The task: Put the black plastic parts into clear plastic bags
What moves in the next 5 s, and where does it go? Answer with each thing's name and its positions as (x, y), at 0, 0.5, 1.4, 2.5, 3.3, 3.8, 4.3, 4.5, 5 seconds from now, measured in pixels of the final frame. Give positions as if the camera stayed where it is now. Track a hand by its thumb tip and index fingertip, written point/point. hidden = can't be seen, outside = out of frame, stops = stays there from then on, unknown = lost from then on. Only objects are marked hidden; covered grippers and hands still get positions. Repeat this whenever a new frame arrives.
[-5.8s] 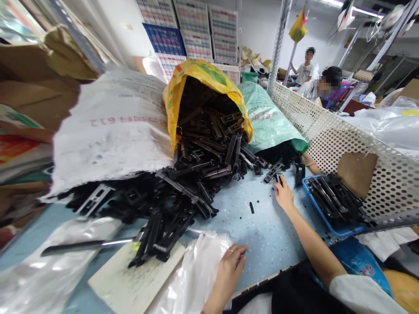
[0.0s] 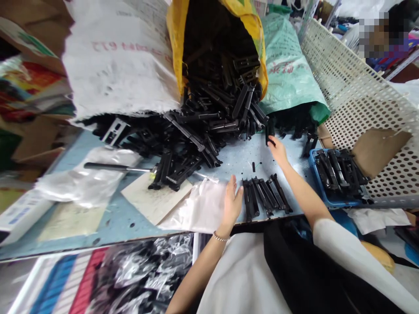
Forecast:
black plastic part set: hidden hidden hidden (246, 184) (244, 210) (243, 226) (239, 182) (233, 182) (231, 177)
black plastic part set: (280, 193) (280, 193) (280, 193) hidden (272, 180) (281, 175) stops
left hand: (242, 185)/(235, 173) (250, 183)/(253, 180) unknown
right hand: (268, 144)/(266, 138) (255, 175)/(254, 170) (280, 143)/(280, 146) (252, 166)/(254, 178) (270, 189)/(265, 178) (257, 226)/(252, 214) (245, 196)/(240, 199) (237, 194)/(232, 198) (235, 188)/(230, 192)

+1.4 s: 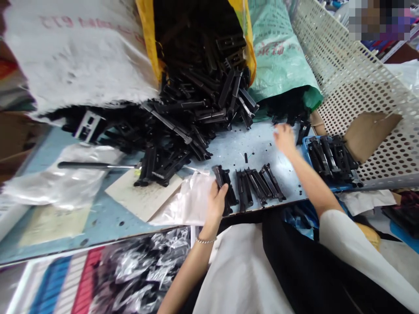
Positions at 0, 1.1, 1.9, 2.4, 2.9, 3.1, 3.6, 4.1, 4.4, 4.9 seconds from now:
black plastic part set: hidden (236, 174) (236, 201) (237, 216) (230, 173) (223, 173) (221, 169) (230, 165) (220, 166) (224, 204)
black plastic part set: (272, 182) hidden (265, 170) (274, 163) stops
right hand: (271, 131)/(272, 134) (241, 155)/(245, 168) (263, 179)/(258, 168) (250, 215)/(245, 204) (236, 187)/(232, 190) (229, 185)/(223, 189) (226, 179)/(222, 183) (235, 174)/(229, 179) (225, 174)/(221, 179) (235, 198)/(229, 218)

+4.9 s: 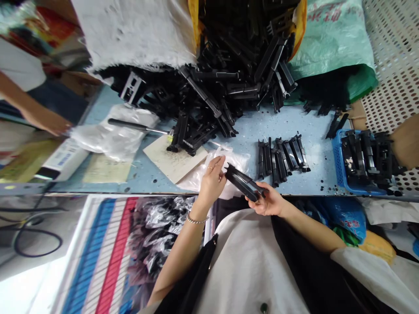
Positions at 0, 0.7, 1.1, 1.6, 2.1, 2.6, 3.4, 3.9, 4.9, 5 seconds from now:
black plastic part set: (245, 183) (218, 172) (160, 240) hidden hidden hidden hidden hidden hidden hidden
black plastic part set: (264, 160) (264, 160) (264, 160) (264, 160) (264, 160) (263, 158) (283, 178) (282, 175) (152, 231) (153, 228)
black plastic part set: (277, 162) (277, 162) (277, 162) (277, 162) (277, 162) (277, 162) hidden hidden (271, 167) (268, 169)
clear plastic bag: (234, 167) (222, 163) (158, 232) hidden hidden hidden hidden hidden hidden hidden
clear plastic bag: hidden hidden (233, 159) (222, 167) (229, 166) (240, 173) (284, 152) (279, 142) (159, 229) (156, 227)
left hand: (222, 174)/(228, 157) (231, 189)/(234, 179) (166, 244)/(172, 235) (211, 175)/(205, 165) (231, 170)/(221, 162) (224, 170)/(229, 164) (263, 152)/(266, 149) (263, 155)/(265, 144) (156, 227)/(149, 230) (164, 222)/(158, 223)
right hand: (256, 180)/(248, 198) (238, 183)/(232, 173) (237, 169)/(231, 153) (222, 191)/(212, 179) (229, 168)/(238, 168) (262, 158)/(266, 156) (292, 177)/(282, 177) (283, 177)/(276, 181) (276, 170)/(279, 160) (274, 172)/(276, 165)

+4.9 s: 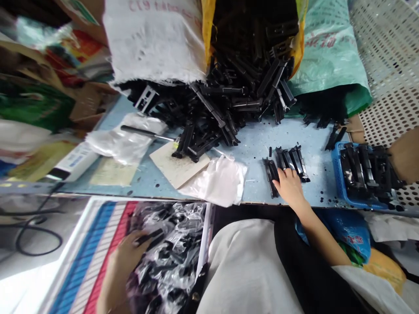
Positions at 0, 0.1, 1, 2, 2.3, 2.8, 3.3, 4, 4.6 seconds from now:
black plastic part set: (271, 176) (268, 178) (245, 158) (232, 178) (234, 180) (218, 179) hidden hidden hidden
clear plastic bag: (224, 179) (224, 179) (225, 175) (228, 172) (229, 172) (220, 174) hidden hidden hidden
clear plastic bag: hidden hidden hidden hidden hidden hidden (237, 179) (253, 166) (268, 173)
left hand: (153, 234)/(146, 236) (161, 229)/(155, 230) (229, 180)/(230, 180) (242, 197)/(240, 180) (235, 194)/(236, 186) (213, 193)/(213, 193) (179, 255)/(173, 260) unknown
right hand: (276, 179)/(278, 170) (273, 182)/(276, 174) (244, 166)/(241, 171) (241, 188)/(237, 186) (240, 171)/(240, 162) (242, 192)/(237, 183) (245, 174)/(244, 176) (254, 167)/(253, 166) (291, 174)/(294, 170)

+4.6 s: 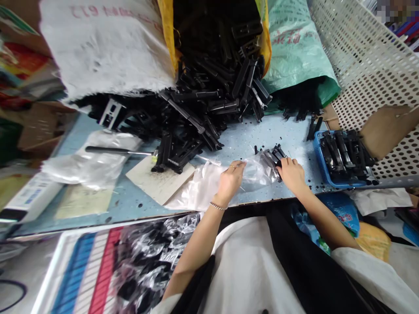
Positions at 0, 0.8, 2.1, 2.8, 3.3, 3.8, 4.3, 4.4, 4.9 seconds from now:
black plastic part set: (274, 164) (256, 180) hidden hidden hidden hidden hidden hidden hidden
black plastic part set: (285, 158) (285, 158) (263, 161) (271, 163) (255, 172) (261, 165) (255, 181) (247, 176) (246, 169)
clear plastic bag: (257, 171) (253, 156) hidden hidden hidden hidden hidden hidden hidden
clear plastic bag: hidden hidden (215, 185) (217, 180) (231, 176) (229, 175) (241, 170) (241, 169) (245, 164)
left hand: (241, 170)/(247, 165) (243, 166)/(241, 152) unknown
right hand: (279, 169)/(281, 164) (262, 190)/(258, 195) (271, 168)/(261, 163) (272, 168)/(277, 162) (257, 180)/(253, 178) (262, 174)/(260, 175) (253, 186)/(245, 189) (250, 180)/(245, 181) (248, 175)/(248, 177)

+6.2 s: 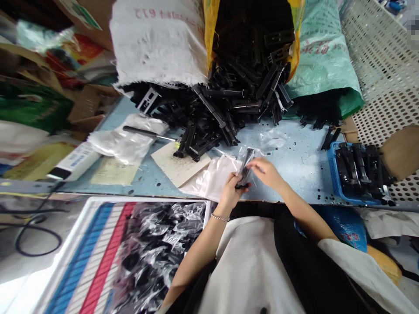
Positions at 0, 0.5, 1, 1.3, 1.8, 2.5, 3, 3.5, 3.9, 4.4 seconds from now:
black plastic part set: hidden hidden (201, 143) (201, 143) (201, 143) (191, 133) (239, 174) (257, 170) (255, 171) (251, 159)
clear plastic bag: (273, 140) (280, 145) (278, 150) (223, 172) (212, 176) (216, 176) stops
right hand: (253, 166)/(243, 167) (265, 150)/(260, 149) (259, 155)/(258, 154) (222, 172)/(224, 168) (205, 174)/(208, 173) (201, 139)/(194, 127) (241, 164)/(240, 168) (265, 164)/(262, 160) (267, 154)/(263, 166) (258, 180)/(257, 191)

